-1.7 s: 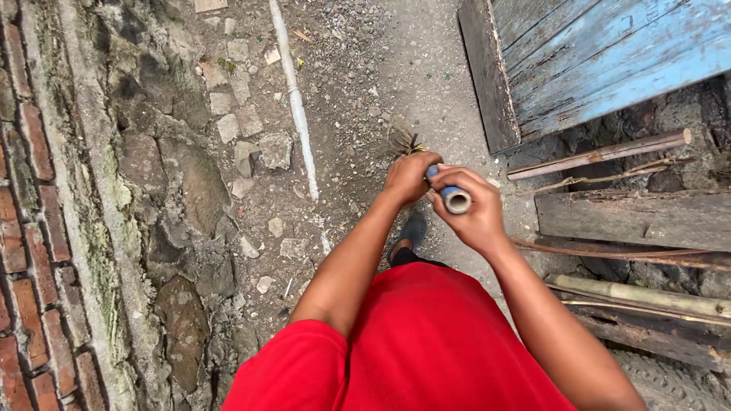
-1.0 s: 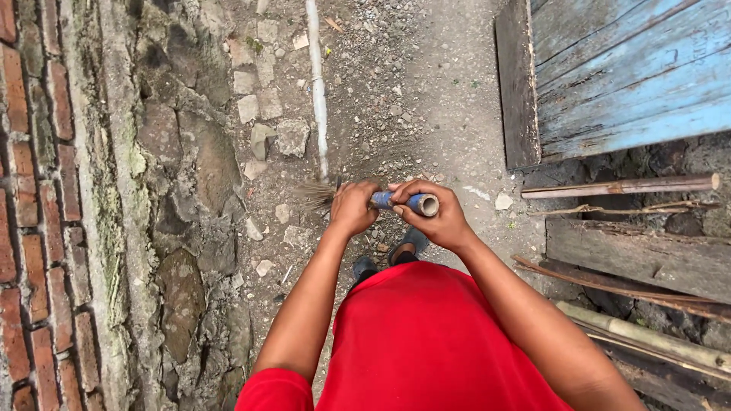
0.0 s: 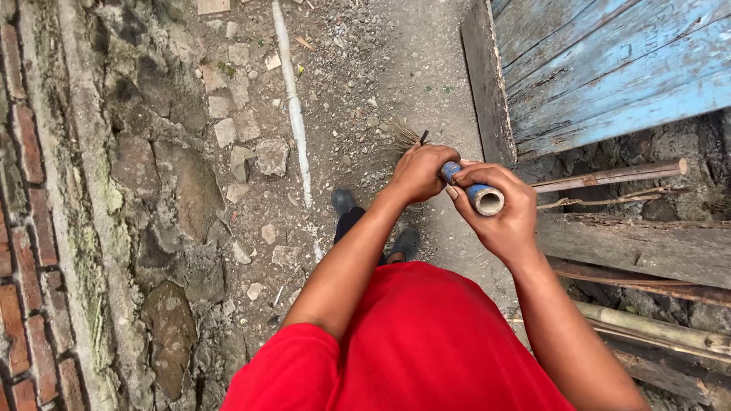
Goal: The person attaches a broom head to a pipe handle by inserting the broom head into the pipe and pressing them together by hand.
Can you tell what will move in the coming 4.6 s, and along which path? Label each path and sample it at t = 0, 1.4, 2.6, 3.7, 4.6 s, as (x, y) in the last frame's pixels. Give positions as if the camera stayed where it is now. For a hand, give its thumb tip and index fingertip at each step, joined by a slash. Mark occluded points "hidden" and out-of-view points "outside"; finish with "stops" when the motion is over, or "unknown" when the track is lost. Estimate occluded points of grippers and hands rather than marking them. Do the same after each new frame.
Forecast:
stick broom with blue pipe handle: (448, 171) (331, 105) (312, 105) (386, 82) (309, 86)
left hand: (441, 177)/(456, 162) (340, 127)/(346, 109) (311, 126)/(319, 108) (389, 108)/(400, 94) (312, 115)/(321, 96)
right hand: (451, 190)/(463, 180) (336, 96)/(337, 88) (321, 104)/(321, 96) (375, 79)/(381, 70) (315, 76)/(315, 65)

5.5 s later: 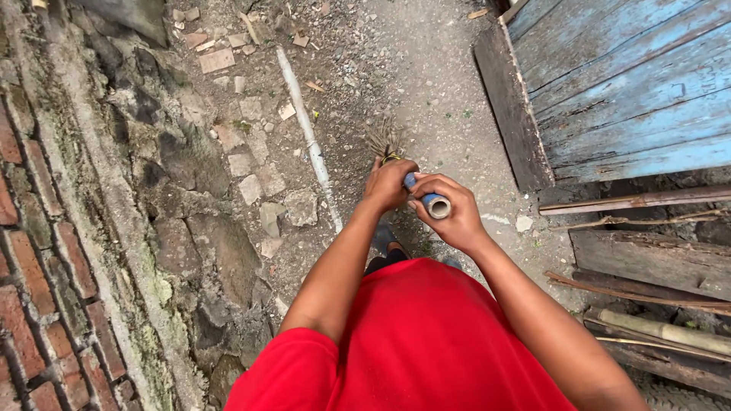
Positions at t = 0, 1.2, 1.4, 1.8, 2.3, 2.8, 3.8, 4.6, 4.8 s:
stick broom with blue pipe handle: (410, 180) (407, 163) (413, 153) (375, 141) (328, 138) (393, 87) (336, 100) (400, 38) (405, 35)
left hand: (412, 186)/(416, 172) (406, 171)/(419, 154) (408, 160)/(425, 145) (376, 150)/(383, 139) (330, 153)/(340, 135) (393, 115)/(404, 92) (339, 120)/(344, 104) (400, 69)/(408, 49) (410, 62)/(416, 44)
right hand: (411, 205)/(417, 196) (406, 182)/(415, 173) (404, 177)/(414, 164) (372, 157)/(376, 142) (335, 148)/(334, 135) (399, 78)/(404, 64) (344, 100)/(343, 86) (403, 24)/(409, 10) (399, 30)/(405, 15)

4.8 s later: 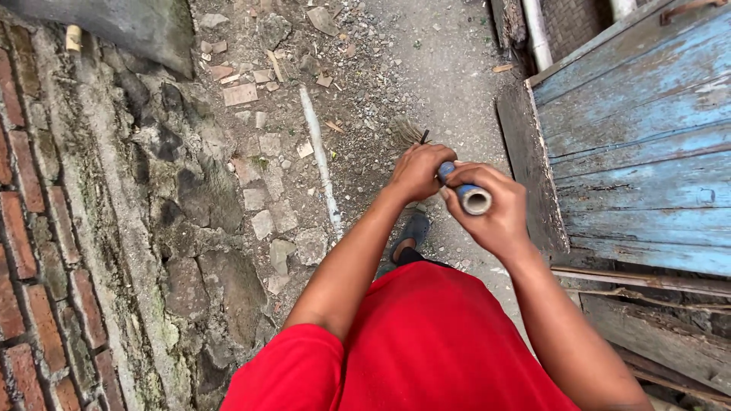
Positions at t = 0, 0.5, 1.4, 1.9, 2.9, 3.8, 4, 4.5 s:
stick broom with blue pipe handle: (445, 171) (393, 181) (454, 150) (437, 128) (426, 123) (405, 59) (379, 55) (351, 47)
left hand: (444, 177)/(452, 162) (399, 191)/(399, 170) (447, 165)/(458, 145) (438, 146)/(444, 126) (417, 145)/(421, 124) (408, 85)/(410, 70) (380, 83)/(387, 65) (348, 80)/(355, 62)
right hand: (445, 192)/(453, 182) (396, 207)/(399, 192) (469, 158)/(477, 146) (435, 140)/(444, 129) (457, 121)/(464, 107) (404, 54)/(409, 41) (377, 50)/(383, 38) (373, 33)/(375, 20)

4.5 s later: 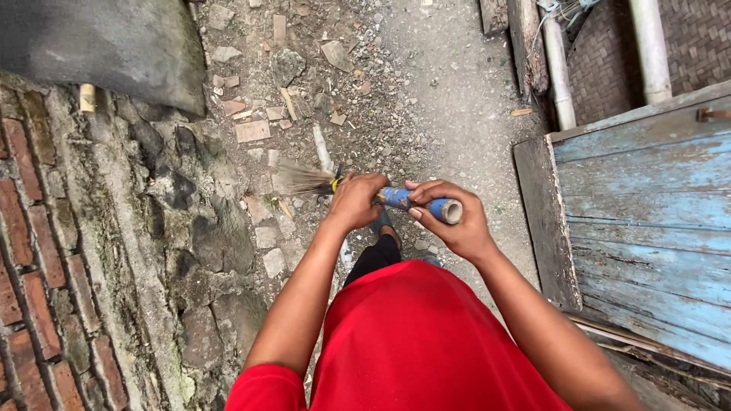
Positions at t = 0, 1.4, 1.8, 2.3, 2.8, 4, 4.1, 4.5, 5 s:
stick broom with blue pipe handle: (386, 195) (364, 150) (393, 133) (422, 119) (367, 134) (423, 45) (416, 39) (375, 42) (393, 5)
left hand: (378, 206)/(386, 188) (356, 163)/(368, 151) (389, 152)/(406, 137) (423, 137)/(438, 119) (365, 149)/(378, 135) (421, 73)/(437, 58) (415, 70)/(428, 56) (374, 72)/(385, 58) (389, 44)/(400, 28)
right hand: (413, 212)/(417, 203) (373, 155)/(378, 144) (404, 132)/(410, 118) (411, 124)/(419, 116) (363, 145)/(370, 134) (413, 38)/(422, 21) (404, 32)/(413, 19) (375, 38)/(379, 22) outside

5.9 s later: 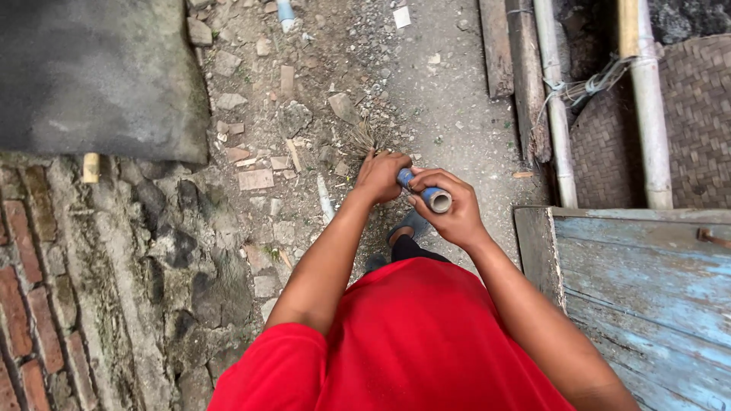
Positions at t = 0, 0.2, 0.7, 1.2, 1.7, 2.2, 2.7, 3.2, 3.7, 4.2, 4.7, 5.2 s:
stick broom with blue pipe handle: (404, 177) (389, 190) (355, 198) (296, 216) (269, 288) (276, 265) (281, 248) (292, 271) (358, 211) (398, 173) (401, 159) (451, 131)
left hand: (398, 183)/(408, 168) (378, 197)/(390, 183) (354, 202)/(363, 183) (316, 214)/(310, 193) (292, 287)/(288, 262) (293, 260)/(293, 240) (307, 239)/(298, 226) (310, 267)/(307, 249) (362, 213)/(370, 193) (409, 179)/(410, 167) (390, 172)/(404, 158) (433, 149)/(448, 131)
right hand: (410, 200)/(415, 191) (407, 202)/(411, 193) (371, 208)/(379, 200) (284, 248)/(284, 240) (265, 309)/(259, 303) (271, 303)/(270, 295) (274, 293)/(268, 282) (293, 299)/(291, 290) (373, 236)/(380, 227) (385, 202)/(394, 190) (409, 175)/(416, 168) (481, 134)/(494, 126)

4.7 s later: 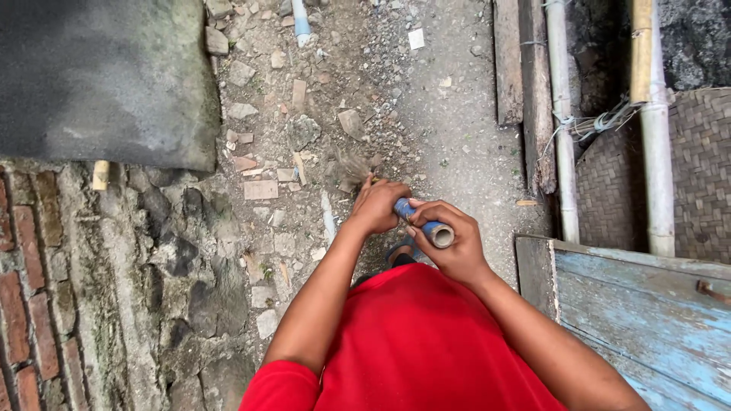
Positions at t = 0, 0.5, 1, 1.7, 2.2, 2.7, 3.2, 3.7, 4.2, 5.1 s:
stick broom with blue pipe handle: (403, 207) (453, 188) (502, 139) (405, 77) (395, 46) (438, 14) (371, 17) outside outside outside
left hand: (392, 212)/(407, 199) (436, 197)/(452, 181) (486, 156)/(500, 137) (404, 103)/(412, 86) (396, 79)/(404, 58) (438, 55)/(453, 34) (380, 61)/(385, 39) (369, 40)/(378, 21) outside outside
right hand: (410, 231)/(417, 225) (483, 204)/(495, 199) (519, 151)/(539, 148) (402, 74)/(411, 65) (398, 33)/(406, 24) outside (359, 1)/outside outside outside outside

